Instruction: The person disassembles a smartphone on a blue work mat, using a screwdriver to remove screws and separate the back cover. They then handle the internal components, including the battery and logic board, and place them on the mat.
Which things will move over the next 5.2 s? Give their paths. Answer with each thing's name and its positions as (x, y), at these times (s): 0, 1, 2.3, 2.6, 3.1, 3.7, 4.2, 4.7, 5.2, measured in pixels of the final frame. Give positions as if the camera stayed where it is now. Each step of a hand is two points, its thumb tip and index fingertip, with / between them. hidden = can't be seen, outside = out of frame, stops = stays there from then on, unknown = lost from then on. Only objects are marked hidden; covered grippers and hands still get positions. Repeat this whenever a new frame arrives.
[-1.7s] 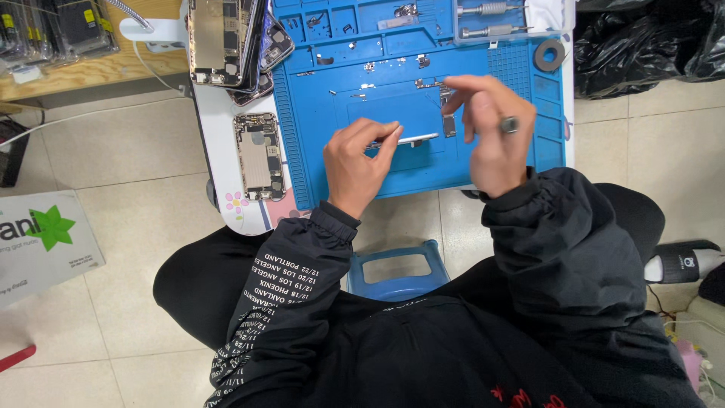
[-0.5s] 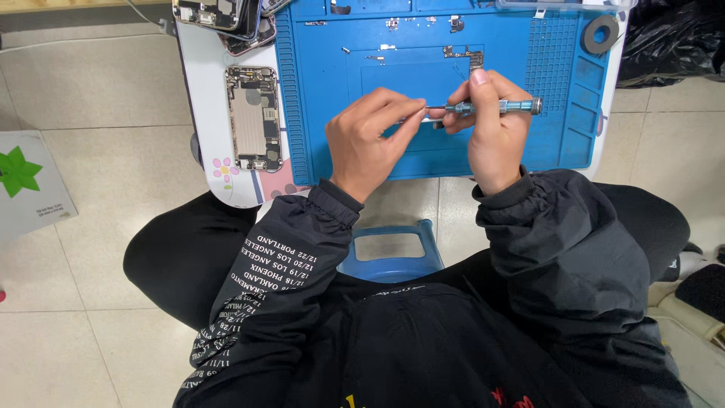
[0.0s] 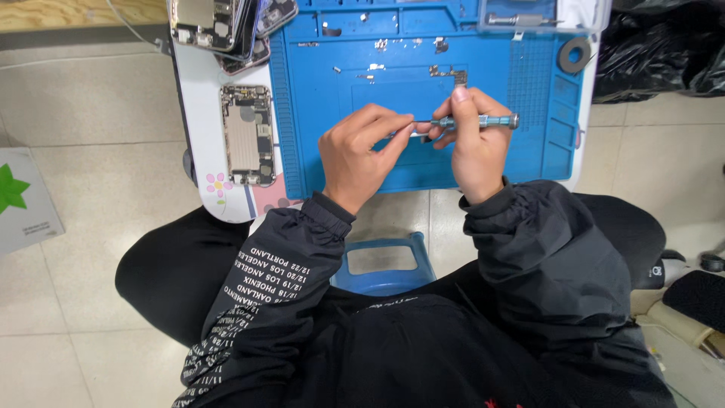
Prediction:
blue and silver precision screwdriver: (471, 121) (469, 124) (469, 122) (468, 123) (470, 121) (469, 120) (470, 118) (482, 107) (420, 117)
silver phone back housing: (402, 136) (402, 136) (402, 136) (402, 136) (402, 136) (402, 136) (390, 138) (389, 128) (377, 133)
left hand: (408, 121)/(416, 122) (407, 122)/(413, 123) (410, 121)/(413, 123) (409, 121)/(413, 121) (409, 122)/(414, 119) (409, 122)/(413, 117) (369, 152)/(379, 112) (340, 146)/(363, 123) (351, 149)/(365, 128)
right hand: (456, 87)/(434, 117) (456, 89)/(435, 120) (453, 89)/(431, 118) (455, 91)/(432, 122) (454, 87)/(431, 118) (457, 87)/(434, 117) (458, 86)/(437, 117) (456, 91)/(468, 107) (414, 107)/(411, 111)

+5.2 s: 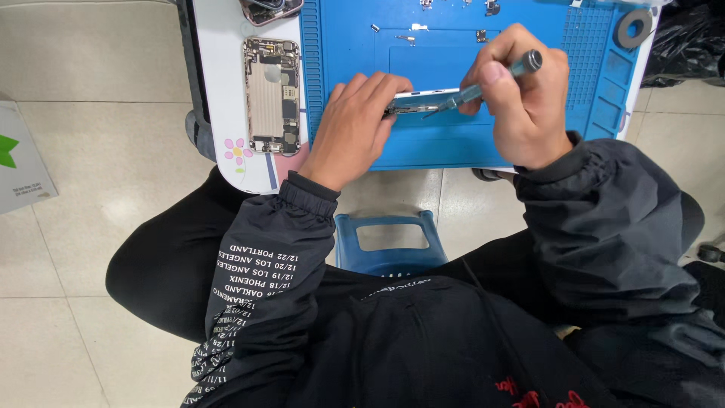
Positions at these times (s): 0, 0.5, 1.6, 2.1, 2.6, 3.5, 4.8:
blue and silver precision screwdriver: (487, 85) (442, 85) (431, 87) (429, 89) (417, 93) hidden hidden
silver phone back housing: (424, 102) (407, 102) (397, 104) stops
left hand: (387, 119)/(407, 96) (378, 115)/(404, 95) (373, 112)/(400, 97) (373, 111)/(400, 95) (378, 108)/(398, 78) (374, 114)/(394, 85) (372, 111)/(393, 85)
right hand: (486, 71)/(472, 77) (416, 90)/(423, 84) (406, 91)/(420, 88) (403, 91)/(417, 91) (395, 92)/(401, 81) (387, 75)/(398, 74) (391, 80)/(398, 71)

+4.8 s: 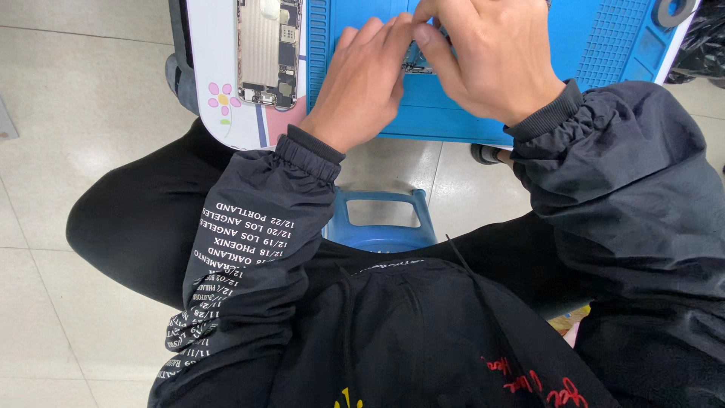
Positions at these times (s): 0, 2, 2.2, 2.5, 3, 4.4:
left hand: (387, 66)/(415, 36) (393, 66)/(413, 40) (393, 67)/(412, 40) (396, 67)/(411, 44) (396, 64)/(415, 29) (383, 66)/(420, 19)
right hand: (419, 25)/(427, 17) (409, 9)/(421, 7) (431, 6)/(423, 0) (416, 10)/(425, 4) stops

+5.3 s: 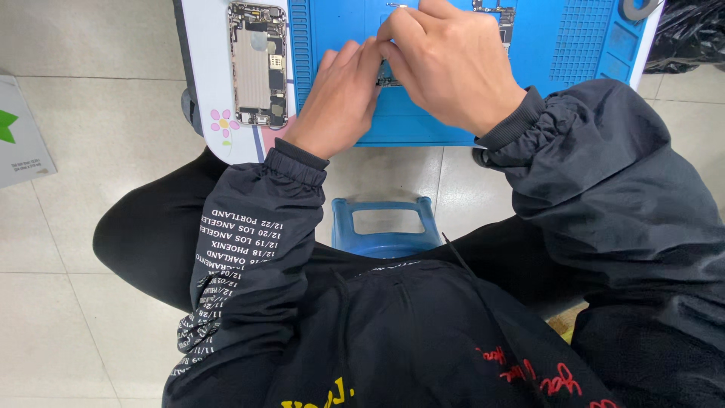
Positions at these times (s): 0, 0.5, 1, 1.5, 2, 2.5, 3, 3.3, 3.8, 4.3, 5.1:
blue and silver precision screwdriver: hidden hidden (409, 56) (514, 36) (631, 42) (534, 89) (539, 72) (539, 73) (534, 79) (512, 83) (498, 80)
silver phone back housing: (392, 75) (392, 74) (399, 68) (433, 64) (466, 64) (478, 98) (487, 71) (490, 71) (489, 73) (465, 77) (453, 71)
left hand: (363, 85)/(383, 66) (372, 82)/(385, 50) (376, 80)/(389, 61) (386, 80)/(397, 45) (402, 59)/(403, 28) (445, 55)/(451, 43) (454, 63)/(468, 40) (449, 70)/(463, 50) (447, 64)/(466, 43) (423, 74)/(439, 40) (410, 57)/(430, 31)
right hand: (380, 44)/(393, 38) (381, 40)/(389, 29) (386, 54)/(401, 41) (512, 34)/(535, 19) outside (484, 85)/(484, 87) (501, 59)/(494, 66) (500, 63)/(497, 70) (499, 65)/(495, 65) (476, 68)/(470, 62) (460, 63)/(455, 57)

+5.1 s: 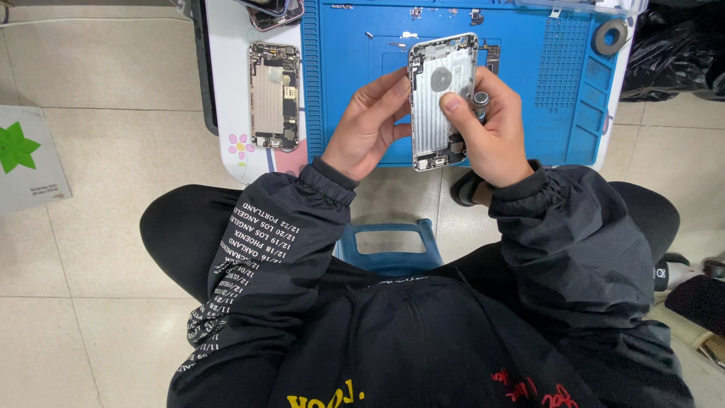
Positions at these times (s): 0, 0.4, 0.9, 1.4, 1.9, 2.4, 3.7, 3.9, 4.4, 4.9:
blue and silver precision screwdriver: (480, 108) (489, 99) (483, 103) (486, 106) (481, 107) (476, 108) (483, 114) (483, 116) (494, 118) (475, 130)
silver phone back housing: (442, 101) (450, 97) (446, 100) (445, 104) (440, 107) (439, 108) (445, 99) (447, 100) (459, 103) (449, 113)
left hand: (405, 90)/(421, 69) (414, 106)/(421, 72) (408, 92)/(421, 67) (401, 82)/(417, 75) (398, 83)/(414, 88) (400, 82)/(416, 85) (410, 81)/(410, 75) (412, 82)/(409, 79) (418, 81)/(421, 75) (418, 87)/(417, 79)
right hand: (447, 94)/(444, 89) (455, 90)/(450, 88) (450, 92)/(444, 84) (455, 95)/(450, 90) (449, 98)/(441, 88) (446, 99)/(440, 92) (452, 93)/(455, 97) (453, 96)/(455, 98) (464, 98)/(467, 105) (458, 115)/(458, 123)

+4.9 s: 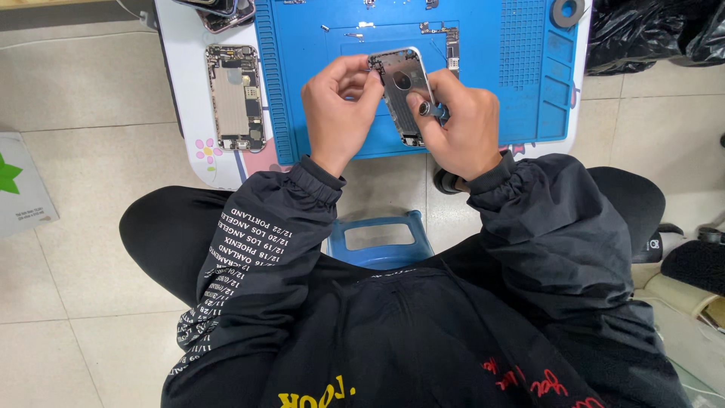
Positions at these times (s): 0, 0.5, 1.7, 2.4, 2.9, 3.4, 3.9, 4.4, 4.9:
blue and silver precision screwdriver: (436, 112) (430, 116) (570, 28) (541, 32) (541, 31) (525, 32) (463, 77) (475, 72) (477, 77)
silver phone back housing: (406, 96) (396, 101) (394, 118) stops
left hand: (375, 74)/(374, 66) (370, 80)/(370, 74) (373, 86)/(372, 75) (367, 87)/(369, 76) (368, 87)/(369, 75) (378, 73)/(377, 60) (401, 82)/(406, 62) (392, 79)/(396, 65) (398, 88)/(399, 83)
right hand: (418, 99)/(419, 106) (415, 105)/(419, 112) outside (526, 21)/(529, 7) (526, 19)/(529, 6) (509, 21)/(506, 11) (449, 71)/(444, 68) (468, 78)/(466, 61) (465, 66)/(464, 70)

